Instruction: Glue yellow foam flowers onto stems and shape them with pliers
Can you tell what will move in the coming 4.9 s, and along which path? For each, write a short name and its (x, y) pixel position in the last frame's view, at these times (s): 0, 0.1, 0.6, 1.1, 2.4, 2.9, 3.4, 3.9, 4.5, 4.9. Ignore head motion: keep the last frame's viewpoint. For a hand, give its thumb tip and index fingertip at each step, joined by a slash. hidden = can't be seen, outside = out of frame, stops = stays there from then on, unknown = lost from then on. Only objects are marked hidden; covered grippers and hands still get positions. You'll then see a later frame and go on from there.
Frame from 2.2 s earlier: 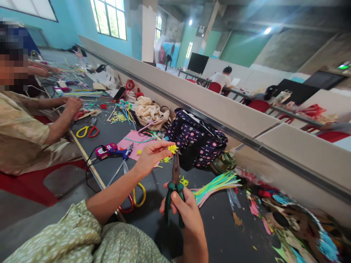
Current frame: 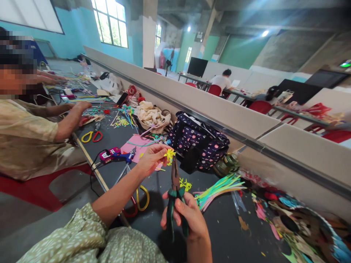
left hand: (167, 150)/(171, 150) (168, 150)/(171, 150) (168, 150)/(170, 150) (168, 150)/(170, 150) (167, 152)/(166, 149) (167, 154)/(167, 150) (166, 155)/(167, 152) (165, 155)/(167, 152) (166, 155)/(167, 153) (166, 153)/(165, 159)
right hand: (177, 199)/(166, 197) (177, 199)/(166, 197) (174, 197)/(165, 194) (173, 196)/(166, 191) (180, 197)/(171, 190) (176, 200)/(166, 195) (175, 202)/(165, 197) stops

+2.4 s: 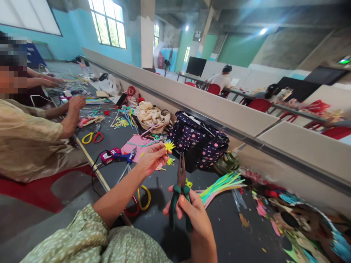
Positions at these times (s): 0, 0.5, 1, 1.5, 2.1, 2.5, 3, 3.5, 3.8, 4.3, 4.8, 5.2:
green-handled needle-nose pliers: (182, 188) (178, 192) (177, 193) (177, 195) (177, 195) (176, 195) (175, 196) (175, 194) stops
yellow foam flower on stem: (169, 147) (168, 151) (168, 153) (169, 154) (169, 152) (168, 154) (168, 157) (169, 156) (168, 155) (166, 153) (168, 155) (169, 157)
left hand: (167, 151)/(166, 149) (167, 154)/(167, 149) (166, 154)/(167, 151) (165, 154)/(167, 151) (166, 154)/(167, 153) (166, 153)/(166, 158) (167, 152)/(165, 158) (167, 152)/(165, 158) (166, 152)/(163, 158) (165, 149)/(163, 156) (167, 151)/(166, 158) (167, 153)/(166, 160)
right hand: (180, 195)/(172, 189) (177, 198)/(167, 193) (176, 201)/(166, 196) (176, 204)/(165, 196) (176, 204)/(166, 197) (176, 203)/(166, 198) (174, 206)/(165, 200) (173, 201)/(165, 197) (171, 196)/(167, 194) stops

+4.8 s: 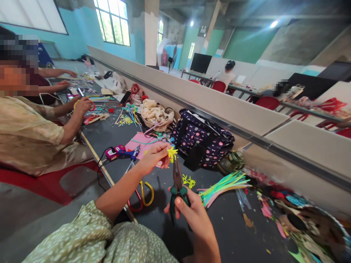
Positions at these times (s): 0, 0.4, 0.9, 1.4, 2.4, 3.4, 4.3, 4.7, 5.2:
left hand: (171, 148)/(169, 155) (171, 150)/(170, 157) (172, 149)/(172, 155) (170, 151)/(170, 149) (171, 153)/(172, 152) (170, 152)/(171, 149) (173, 155)/(171, 150) stops
right hand: (176, 197)/(170, 192) (176, 195)/(171, 191) (175, 193)/(175, 194) (178, 196)/(174, 191) (178, 197)/(171, 192) (180, 196)/(177, 195) (181, 196)/(171, 190) stops

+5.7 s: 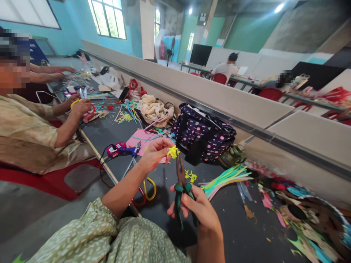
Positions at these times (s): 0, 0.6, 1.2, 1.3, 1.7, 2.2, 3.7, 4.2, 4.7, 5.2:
right hand: (183, 195)/(173, 189) (184, 196)/(174, 190) (184, 195)/(174, 190) (184, 195)/(173, 190) (183, 195)/(174, 190) (183, 195)/(173, 190) (179, 188)/(178, 191) (178, 188)/(178, 188) (182, 192)/(179, 191) (184, 196)/(173, 187)

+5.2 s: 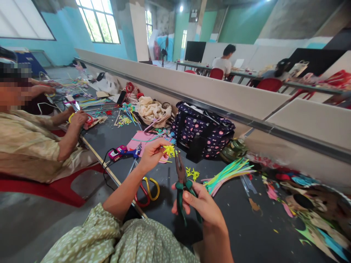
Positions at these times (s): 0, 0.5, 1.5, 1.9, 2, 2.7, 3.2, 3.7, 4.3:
right hand: (183, 193)/(173, 186) (183, 195)/(173, 189) (182, 194)/(173, 190) (179, 189)/(180, 192) (180, 188)/(180, 191) (182, 190)/(181, 192) (181, 192)/(179, 192) (180, 190)/(180, 191) (180, 188)/(179, 187)

